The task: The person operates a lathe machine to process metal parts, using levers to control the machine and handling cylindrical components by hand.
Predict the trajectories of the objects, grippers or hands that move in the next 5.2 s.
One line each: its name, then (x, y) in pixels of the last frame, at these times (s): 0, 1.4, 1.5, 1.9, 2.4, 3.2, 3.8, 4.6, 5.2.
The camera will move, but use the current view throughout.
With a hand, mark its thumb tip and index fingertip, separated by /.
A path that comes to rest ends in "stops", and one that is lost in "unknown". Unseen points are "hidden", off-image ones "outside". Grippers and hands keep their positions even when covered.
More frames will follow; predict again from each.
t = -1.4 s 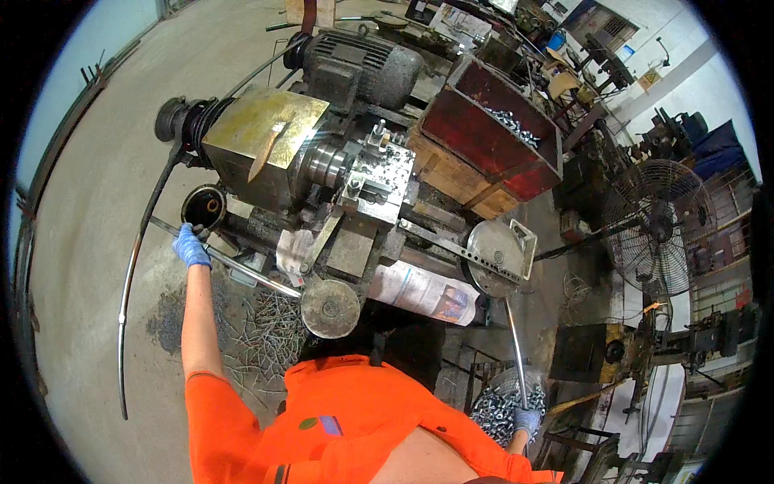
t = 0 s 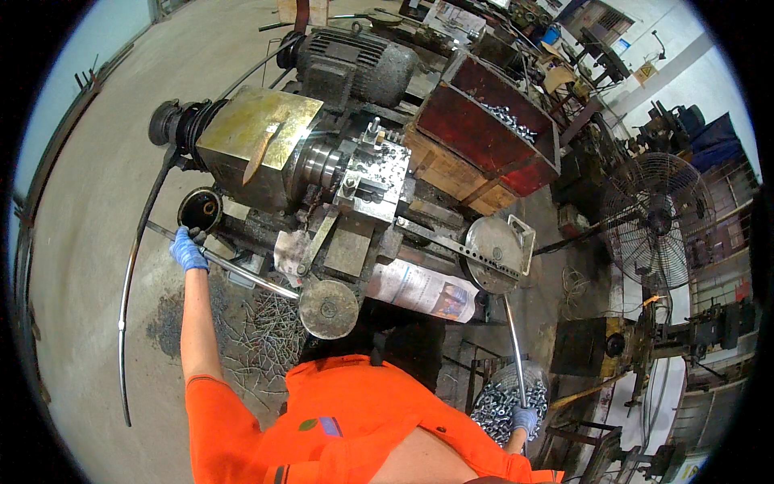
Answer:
long curved steel clamping lever: (133, 252) (133, 252) (133, 252) (133, 252) (133, 252) (127, 263) (148, 259) (149, 268) (149, 268)
steel carriage feed lever on large disc: (515, 348) (537, 276) (550, 286) stops
wooden-handled brush: (262, 150) (262, 150) (262, 150) (262, 150) (262, 150) (262, 150) (262, 150) (258, 168) (297, 201)
left hand: (184, 226)/(187, 227) (182, 235)/(186, 240) (175, 234)/(185, 237) (233, 271)/(224, 271) (234, 278)/(230, 278) (132, 265)/(126, 280) (158, 278)/(144, 274) (258, 183)/(254, 163) (297, 212)/(296, 198)
right hand: (518, 409)/(525, 413) (531, 281)/(549, 271) (526, 294)/(548, 286) (494, 336)/(500, 337) (512, 306)/(517, 307) (303, 190)/(329, 188) (313, 181)/(339, 180) (452, 261)/(461, 246) (475, 293)/(483, 284)

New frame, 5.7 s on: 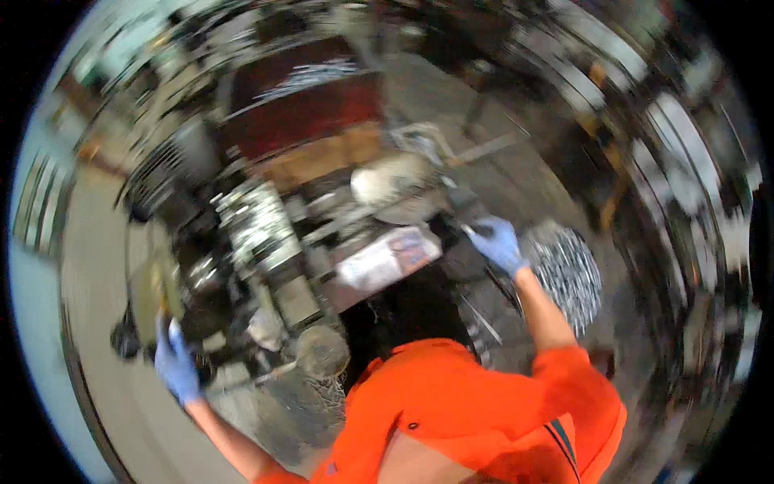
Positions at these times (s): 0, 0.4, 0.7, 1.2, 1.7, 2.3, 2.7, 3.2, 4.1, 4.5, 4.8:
long curved steel clamping lever: (206, 435) (206, 435) (206, 435) (206, 435) (206, 435) (206, 435) (206, 435) (204, 433) (204, 449) (166, 452) (148, 456)
small cylindrical metal part: hidden hidden hidden hidden (395, 262) (321, 304) (285, 316) (234, 253) hidden hidden hidden
left hand: (174, 326)/(158, 315) (232, 350)/(227, 350) (235, 352)/(232, 351) (241, 352)/(238, 351) (300, 308)/(312, 304) (317, 305)/(327, 306) (286, 336)/(284, 322) (224, 441)/(216, 444) (249, 458)/(249, 465) (200, 468)/(192, 467) (190, 440)/(185, 441)
right hand: (471, 228)/(479, 224) (545, 245)/(553, 249) (518, 256)/(526, 260) (522, 259)/(523, 253) (412, 275)/(406, 268) (330, 336)/(325, 316) (306, 336)/(296, 321) (236, 273)/(245, 250) (230, 282)/(236, 253) (228, 275)/(236, 257) (228, 264)/(233, 247)

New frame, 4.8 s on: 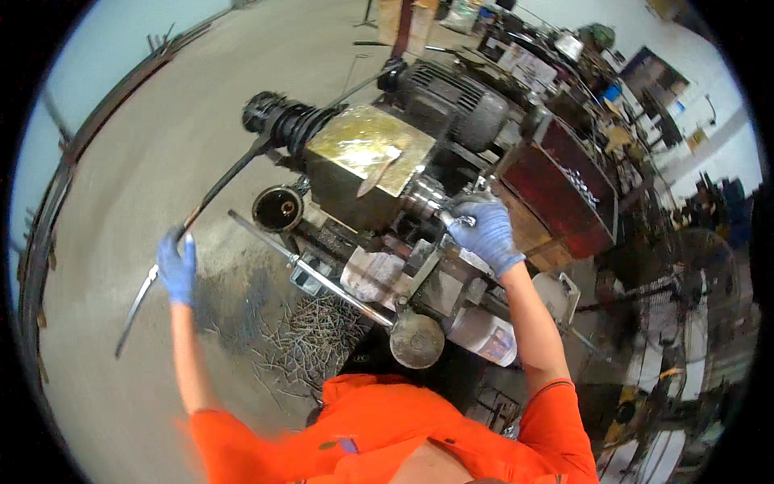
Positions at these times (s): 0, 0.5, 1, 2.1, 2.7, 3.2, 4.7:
long curved steel clamping lever: (189, 221) (191, 247) stops
steel carriage feed lever on large disc: (587, 344) (587, 344) (588, 340) (554, 393) (552, 395) (552, 394) (539, 394)
sliding lathe carriage with steel tool block: (478, 212) (478, 212) (460, 223) (466, 223) (462, 221) (463, 221) (448, 214)
left hand: (187, 240)/(179, 232) (294, 269)/(291, 265) (252, 256)/(247, 250) (256, 224)/(255, 225) (254, 221)/(255, 222) (255, 222)/(255, 222) (248, 218)/(254, 220)
right hand: (449, 221)/(460, 217) (554, 309)/(559, 309) (578, 342)/(589, 336) (550, 436)/(553, 441) (546, 438)/(552, 441) (545, 439)/(549, 443) (539, 440)/(541, 445)

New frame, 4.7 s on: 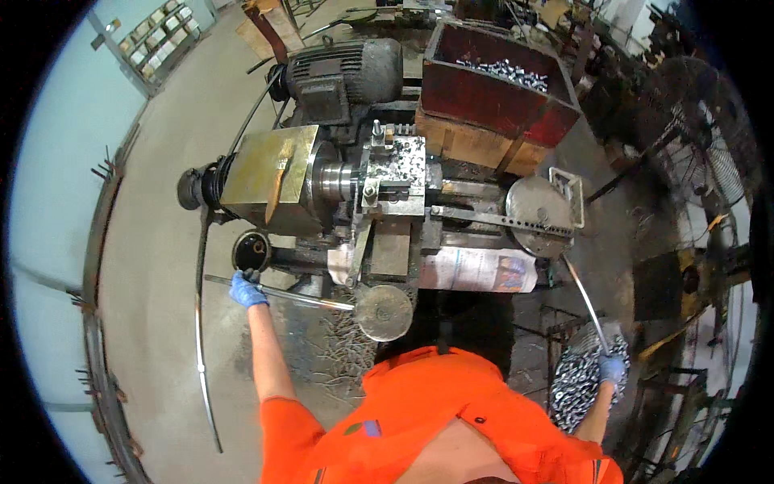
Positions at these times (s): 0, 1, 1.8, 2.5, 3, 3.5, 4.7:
steel carriage feed lever on large disc: (588, 305) (588, 311) (588, 311) (587, 312) (586, 314) (586, 313) (605, 240)
left hand: (237, 270)/(243, 269) (236, 271)/(242, 269) (236, 271)/(242, 270) (236, 271)/(241, 269) (236, 271)/(242, 268) (236, 271)/(242, 270) (235, 286)/(246, 283)
right hand: (605, 354)/(609, 359) (599, 359)/(608, 363) (599, 361)/(606, 366) (595, 365)/(604, 367) (596, 366)/(603, 369) (594, 365)/(604, 367) (594, 245)/(611, 234)

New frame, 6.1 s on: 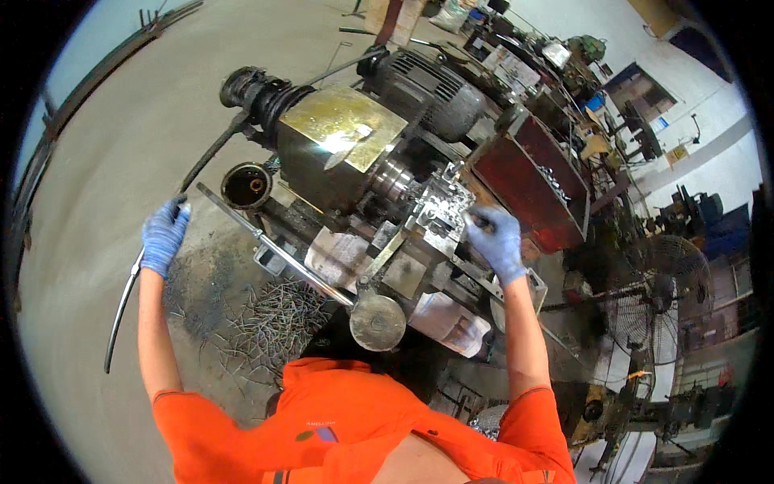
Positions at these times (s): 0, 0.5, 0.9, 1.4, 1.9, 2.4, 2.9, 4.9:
long curved steel clamping lever: (167, 218) (160, 220) (157, 212) (191, 245) (198, 217) (243, 204) stops
wooden-handled brush: (347, 148) (347, 148) (347, 148) (347, 148) (347, 148) (337, 150) (389, 192) (346, 138)
small cylindrical metal part: (410, 194) (404, 182) (431, 181) (466, 180) (502, 181) hidden hidden hidden
left hand: (186, 208)/(181, 202) (153, 221)/(149, 239) (150, 219)/(144, 235) (195, 252)/(183, 271) (232, 203)/(217, 181) (336, 169)/(336, 146) (381, 201)/(381, 187) (311, 233)/(303, 235)
right hand: (468, 219)/(474, 214) (382, 194)/(400, 195) (392, 199)/(409, 199) (385, 196)/(406, 198) (498, 183)/(505, 183) (487, 283)/(503, 269) (495, 322)/(505, 309) (471, 415)/(472, 424)

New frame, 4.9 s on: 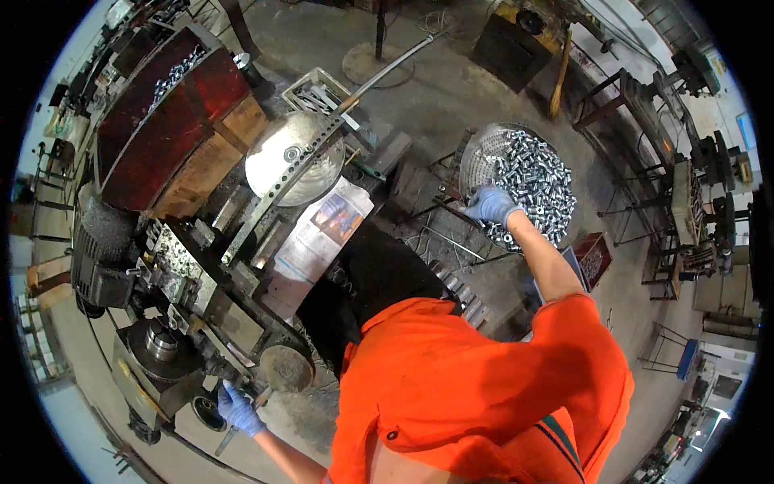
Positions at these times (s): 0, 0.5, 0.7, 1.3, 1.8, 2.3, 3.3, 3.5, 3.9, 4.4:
long curved steel clamping lever: (206, 455) (206, 455) (206, 455) (206, 455) (206, 455) (206, 455) (255, 469) stops
small cylindrical metal part: hidden hidden (470, 204) (309, 294) (265, 318) (259, 324) (171, 317) (172, 319) (170, 319) hidden
left hand: (227, 382)/(232, 382) (225, 382)/(230, 382) (225, 381)/(230, 381) (304, 315)/(283, 290) (275, 325)/(262, 309) (270, 326)/(265, 314) (266, 472)/(260, 477) (265, 469)/(258, 475) (278, 474)/(269, 479) outside
right hand: (463, 212)/(477, 207) (467, 222)/(476, 206) (463, 217)/(474, 204) (350, 299)/(323, 282) (319, 356)/(290, 336) (303, 363)/(272, 341) (187, 336)/(181, 308) stops

